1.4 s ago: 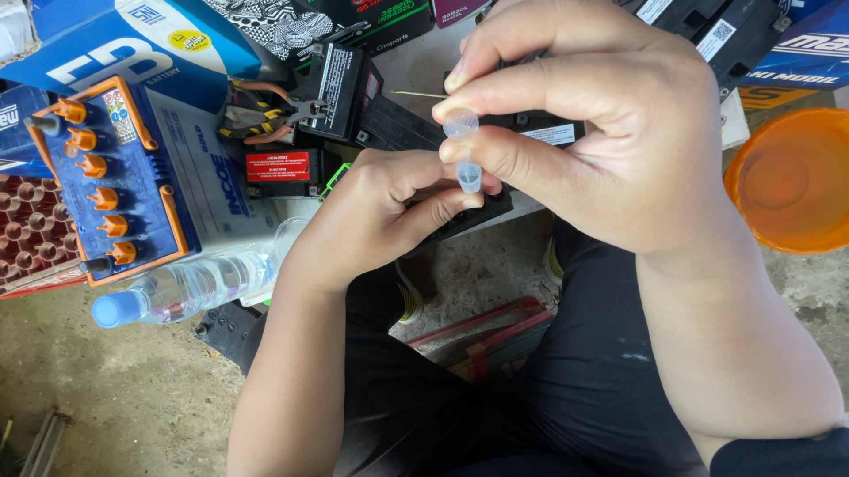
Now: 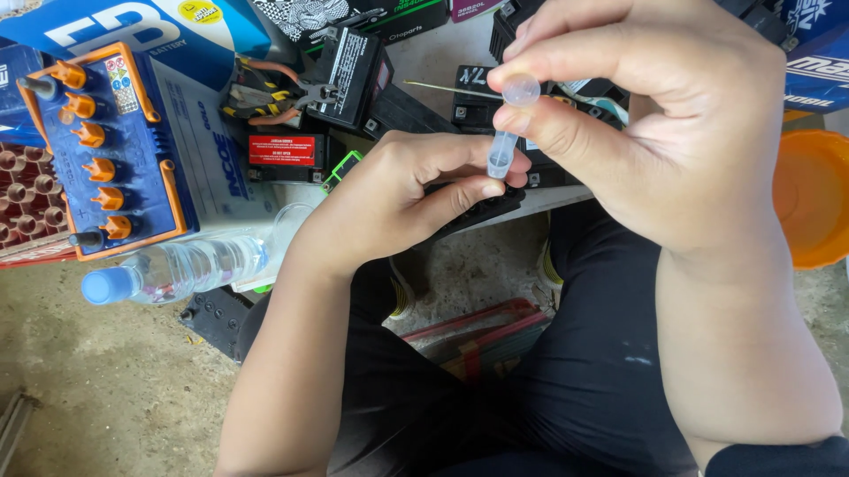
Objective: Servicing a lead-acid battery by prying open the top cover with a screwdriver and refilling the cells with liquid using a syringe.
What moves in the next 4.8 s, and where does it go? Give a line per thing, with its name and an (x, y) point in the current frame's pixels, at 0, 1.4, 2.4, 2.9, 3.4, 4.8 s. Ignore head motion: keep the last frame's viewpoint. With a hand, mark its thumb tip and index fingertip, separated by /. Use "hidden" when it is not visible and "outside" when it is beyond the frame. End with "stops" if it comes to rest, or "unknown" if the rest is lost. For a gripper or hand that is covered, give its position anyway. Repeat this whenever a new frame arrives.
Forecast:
clear plastic syringe with needle: (503, 146) (510, 144) (412, 216) (345, 296) (332, 297) (318, 294)
left hand: (498, 190)/(516, 167) (507, 189)/(525, 164) (315, 335)/(275, 330) (311, 282)/(344, 255) (310, 267)/(336, 277) (309, 263)/(330, 277)
right hand: (499, 112)/(516, 72) (509, 95)/(529, 55) (499, 246)/(531, 227) (380, 342)/(370, 314) (364, 343)/(343, 326) (327, 332)/(313, 318)

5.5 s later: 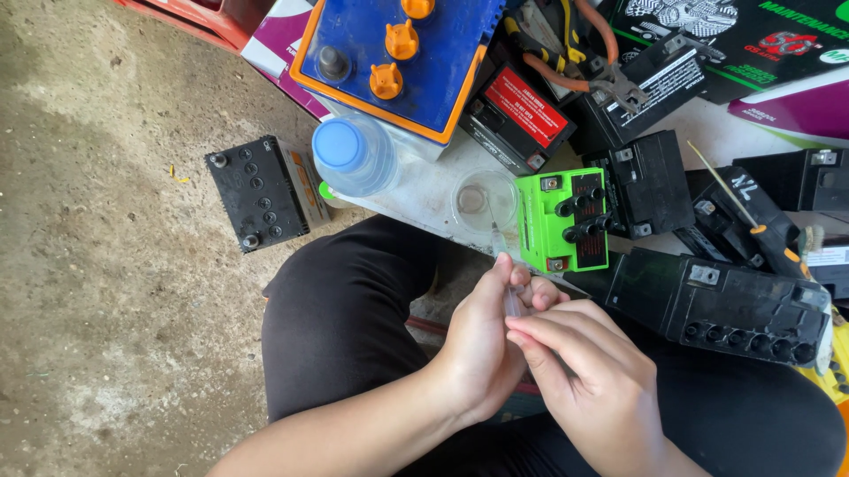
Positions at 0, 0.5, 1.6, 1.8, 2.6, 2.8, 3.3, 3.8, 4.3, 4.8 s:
clear plastic syringe with needle: (512, 294) (515, 287) (544, 282) (586, 303) (825, 369) (817, 368) (807, 370) outside outside outside
left hand: (498, 252)/(520, 285) (503, 263)/(527, 292) (533, 291)/(589, 302) (577, 322)/(622, 328) (840, 435)/outside (814, 423)/(837, 442) (807, 420)/(832, 432) outside outside outside
right hand: (512, 344)/(515, 321) (516, 336)/(519, 316) (555, 369)/(560, 341) (579, 409)/(603, 377) (779, 474)/(826, 476) (764, 462)/(808, 463) (752, 449)/(814, 435) outside outside outside

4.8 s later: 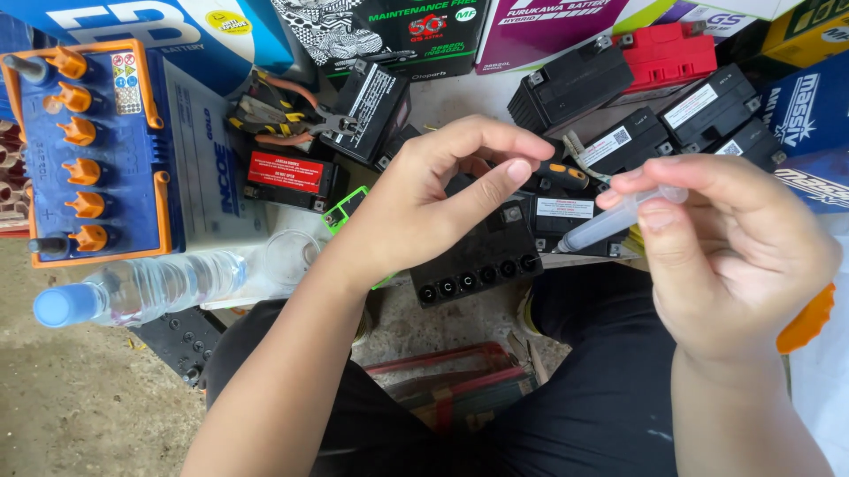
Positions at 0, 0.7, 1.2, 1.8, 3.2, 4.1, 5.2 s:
clear plastic syringe with needle: (610, 221) (555, 258) (560, 252) (558, 243) (564, 231) (569, 228) (571, 220)
left hand: (519, 174)/(542, 161) (524, 283)/(566, 244) (535, 282)/(573, 245) (535, 272)/(561, 250) (544, 269)/(559, 255) (547, 268)/(566, 252) (551, 267)/(568, 248)
right hand: (646, 202)/(668, 172) (544, 262)/(563, 238) (553, 256)/(568, 231) (564, 248)/(594, 196) (579, 210)/(689, 171) (585, 187)/(691, 159) (584, 169)/(638, 176)

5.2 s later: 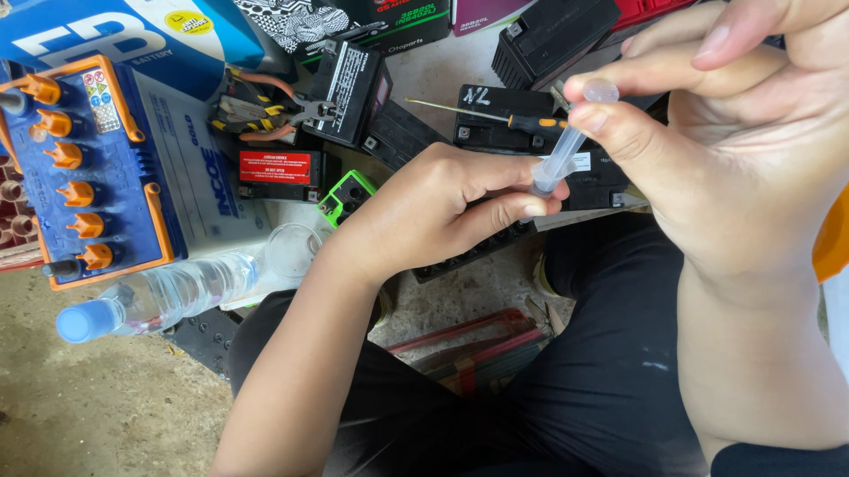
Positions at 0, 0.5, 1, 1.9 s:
right hand: (564, 103)/(620, 98) (586, 90)/(702, 28) (592, 83)/(724, 22) (586, 77)/(698, 25)

